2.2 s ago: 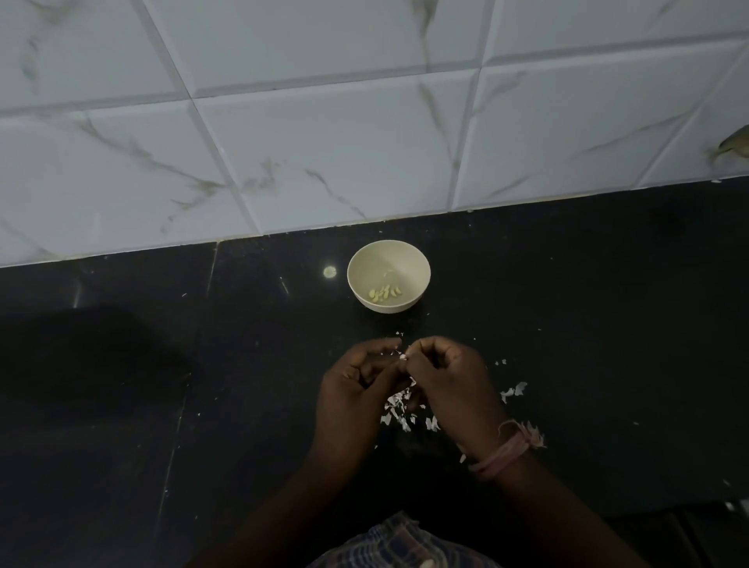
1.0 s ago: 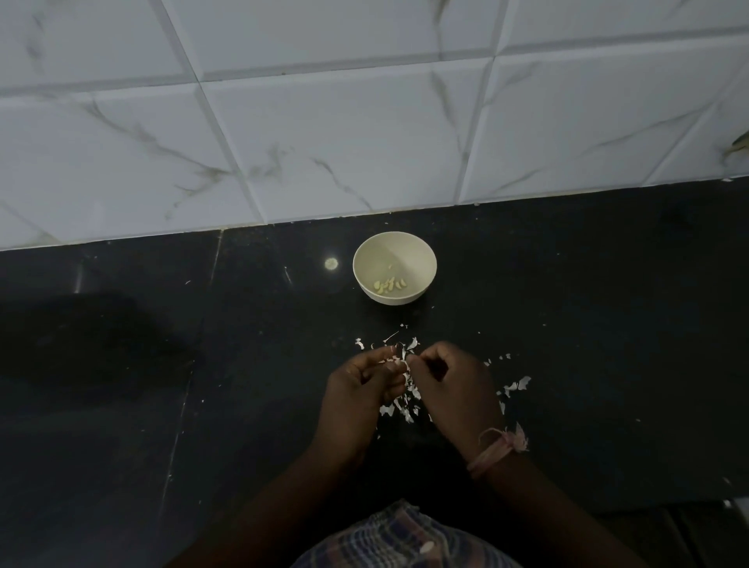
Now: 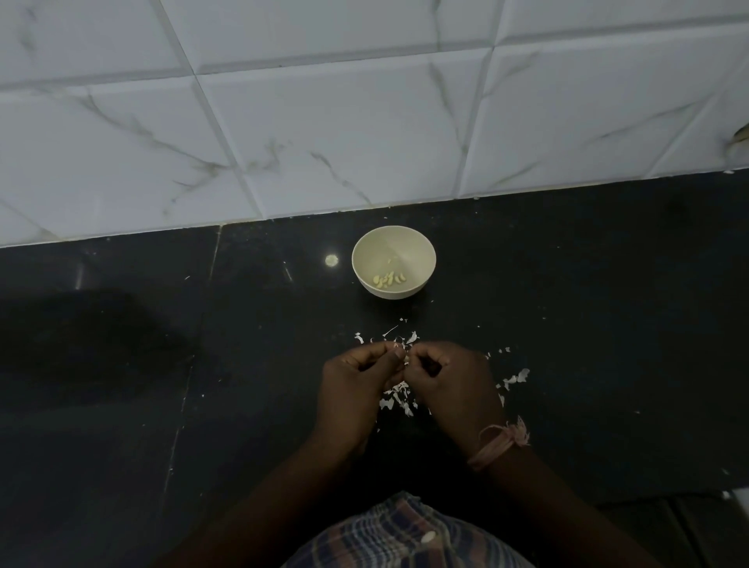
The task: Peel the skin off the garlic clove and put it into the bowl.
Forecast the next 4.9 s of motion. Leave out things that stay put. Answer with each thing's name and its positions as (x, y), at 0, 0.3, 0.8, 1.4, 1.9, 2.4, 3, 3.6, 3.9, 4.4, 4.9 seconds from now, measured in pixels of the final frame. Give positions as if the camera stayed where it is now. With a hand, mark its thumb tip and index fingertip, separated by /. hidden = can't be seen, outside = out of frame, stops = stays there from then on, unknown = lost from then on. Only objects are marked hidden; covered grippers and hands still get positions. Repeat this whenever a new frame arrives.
small garlic clove: (405, 355) (406, 356) (404, 356) (410, 366) (393, 367) (401, 372) (406, 383) (402, 364) (400, 364) (398, 366) (393, 362)
left hand: (401, 351)/(407, 348) (403, 351)/(409, 349) (394, 348)/(400, 346) (405, 372)/(412, 366) (388, 372)/(388, 365) (399, 372)/(402, 364) (405, 388)/(411, 381) (400, 371)/(403, 361) (399, 370)/(403, 360) (395, 370)/(406, 361) (387, 369)/(393, 361)
right hand: (412, 361)/(408, 373) (411, 359)/(412, 375) (412, 355)/(406, 358) (412, 361)/(411, 364) (407, 365)/(409, 355) (408, 372)/(405, 371) (411, 387)/(408, 387) (420, 365)/(408, 365) (428, 353)/(420, 355) (407, 360)/(401, 361) (421, 369)/(400, 355)

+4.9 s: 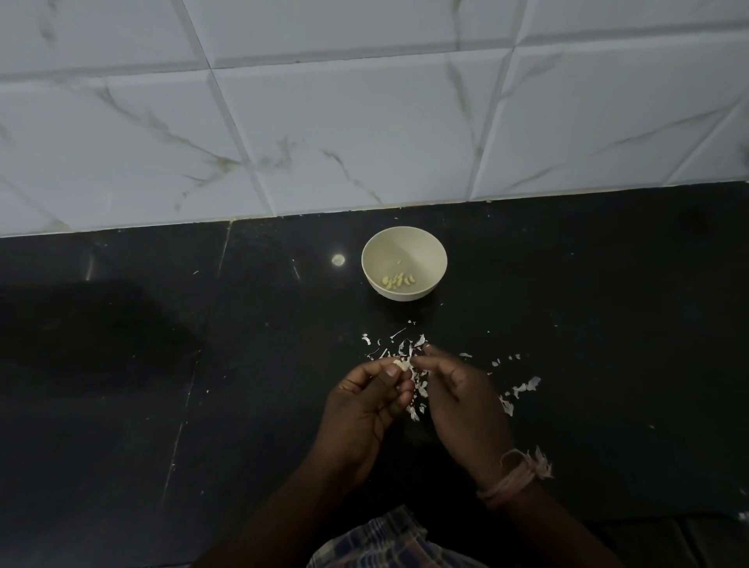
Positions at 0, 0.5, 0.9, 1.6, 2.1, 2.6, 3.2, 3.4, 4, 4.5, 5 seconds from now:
small garlic clove: (401, 365) (397, 362) (398, 361) (405, 367) (410, 359) (409, 352) (404, 351) (410, 350) (408, 350) (399, 343) (399, 348)
left hand: (396, 372)/(401, 364) (392, 366)/(397, 353) (394, 372)/(397, 356) (402, 369)/(416, 364) (403, 365)/(407, 350) (406, 360)/(407, 351) (398, 358)/(405, 347) (402, 358)/(411, 346) (404, 359)/(411, 348) (395, 350)/(404, 340) (394, 355)/(397, 345)
right hand: (430, 373)/(409, 358) (425, 368)/(417, 355) (415, 368)/(409, 355) (413, 371)/(406, 368) (408, 366)/(415, 369) (411, 358)/(412, 351) (409, 354)/(406, 351) (412, 353)/(409, 357) (412, 352)/(413, 352) (436, 330)/(432, 365) (409, 352)/(406, 348)

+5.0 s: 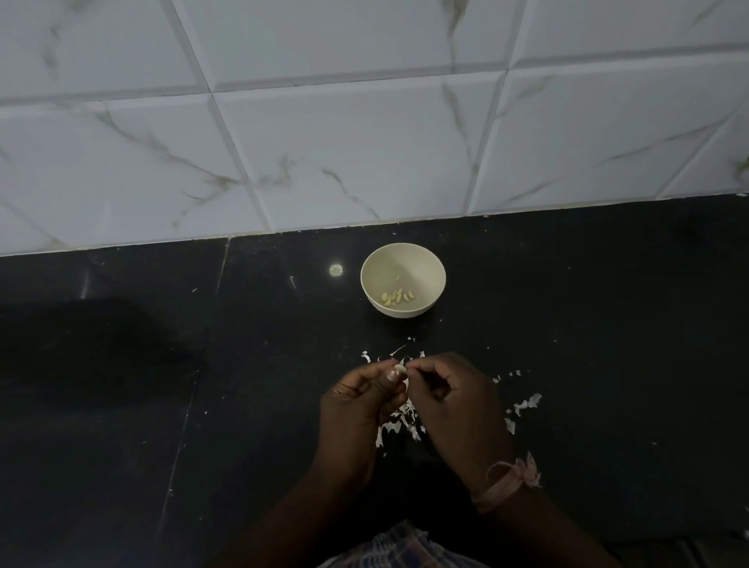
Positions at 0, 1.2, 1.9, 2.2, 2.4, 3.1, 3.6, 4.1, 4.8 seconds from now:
small garlic clove: (400, 369) (409, 367) (404, 364) (400, 364) (400, 368) (405, 372) (406, 376) (413, 368) (419, 364)
left hand: (395, 376)/(398, 365) (404, 372)/(411, 361) (401, 370)/(408, 354) (399, 372)/(405, 353) (400, 377)/(405, 359) (405, 384)/(402, 362) (404, 386)/(406, 370) (401, 385)/(400, 372) (390, 377)/(404, 366)
right hand: (411, 373)/(407, 369) (416, 367)/(416, 372) (413, 359)/(414, 365) (430, 360)/(423, 364) (434, 351)/(435, 384) (423, 365)/(423, 358) (447, 376)/(424, 380) (423, 368)/(414, 360) (416, 367)/(407, 370)

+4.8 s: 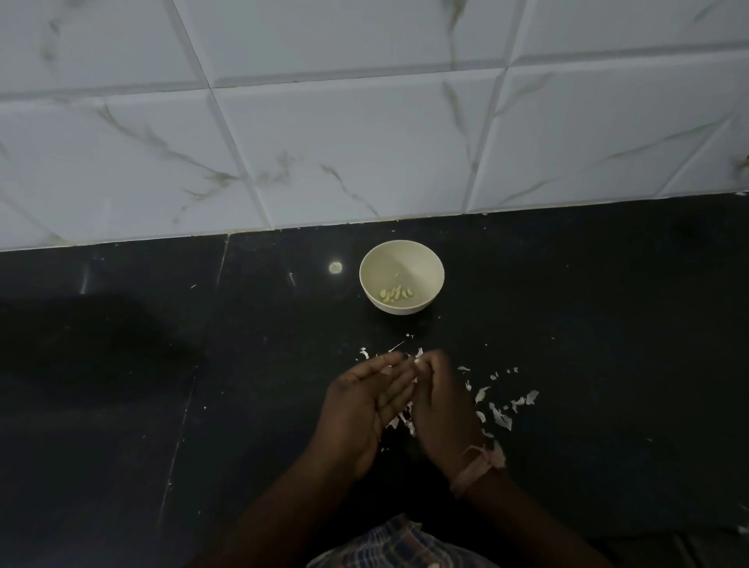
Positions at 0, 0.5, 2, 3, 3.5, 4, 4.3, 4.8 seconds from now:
small garlic clove: (417, 361) (402, 353) (388, 352) (401, 352) (401, 359) (405, 358) (400, 356) (393, 323)
left hand: (388, 373)/(402, 362) (392, 363)/(405, 353) (387, 358)/(398, 348) (394, 356)/(405, 350) (404, 363)/(407, 350) (400, 363)/(414, 350) (397, 362)/(412, 350) (388, 330)/(396, 324)
right hand: (413, 363)/(405, 367) (407, 361)/(403, 347) (398, 358)/(393, 348) (407, 358)/(404, 360) (399, 364)/(405, 368) (417, 349)/(409, 363) (447, 339)/(437, 361) (435, 351)/(440, 386)

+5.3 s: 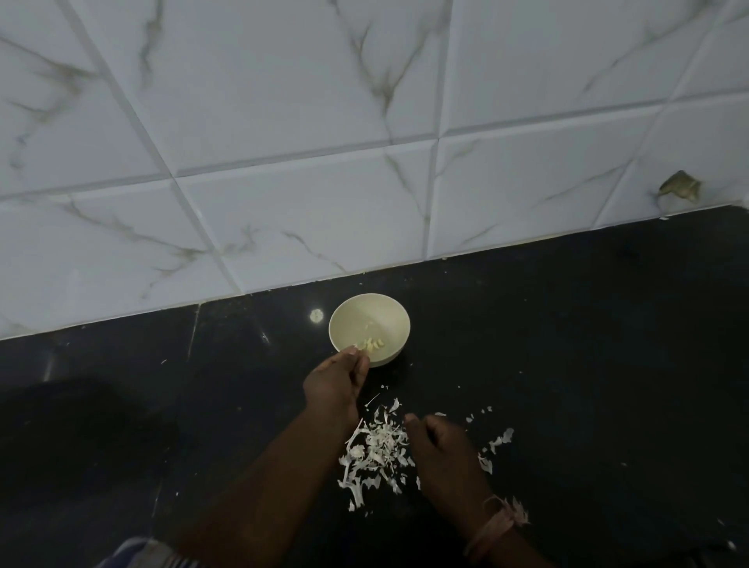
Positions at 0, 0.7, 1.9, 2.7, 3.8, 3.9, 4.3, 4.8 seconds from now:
small garlic clove: hidden hidden (419, 466) (391, 450) (377, 424) (378, 423) (381, 418) (380, 417)
left hand: (359, 355)/(360, 352) (374, 422)/(396, 428) (418, 469)/(427, 459) (390, 458)/(393, 448) (374, 428)/(384, 411) (375, 430)/(385, 412) (377, 426)/(377, 414) (378, 420)/(380, 415)
right hand: (406, 413)/(422, 450) (378, 431)/(369, 415) (427, 468)/(414, 466) (396, 449)/(390, 449) (413, 417)/(400, 427) (402, 412)/(398, 423) (394, 416)/(388, 415) (385, 418)/(381, 418)

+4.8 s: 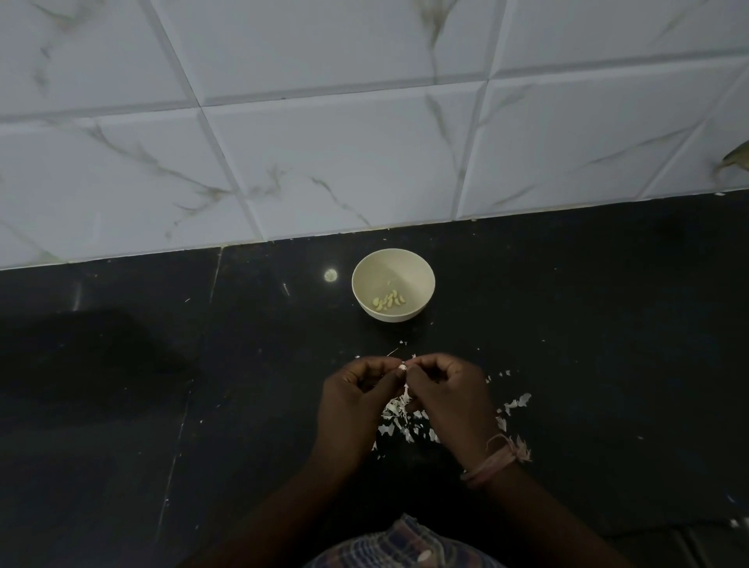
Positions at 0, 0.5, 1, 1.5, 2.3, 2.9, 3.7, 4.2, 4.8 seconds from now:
small garlic clove: (403, 368) (403, 361) (410, 359) (391, 352) (402, 372) (402, 374) (401, 366) (402, 373) (403, 376)
left hand: (400, 371)/(403, 366) (400, 367)/(402, 358) (405, 364)/(411, 353) (392, 357)/(391, 348) (395, 377)/(401, 372) (395, 373)/(401, 367) (393, 368)/(402, 359) (392, 375)/(403, 370) (402, 382)/(401, 374)

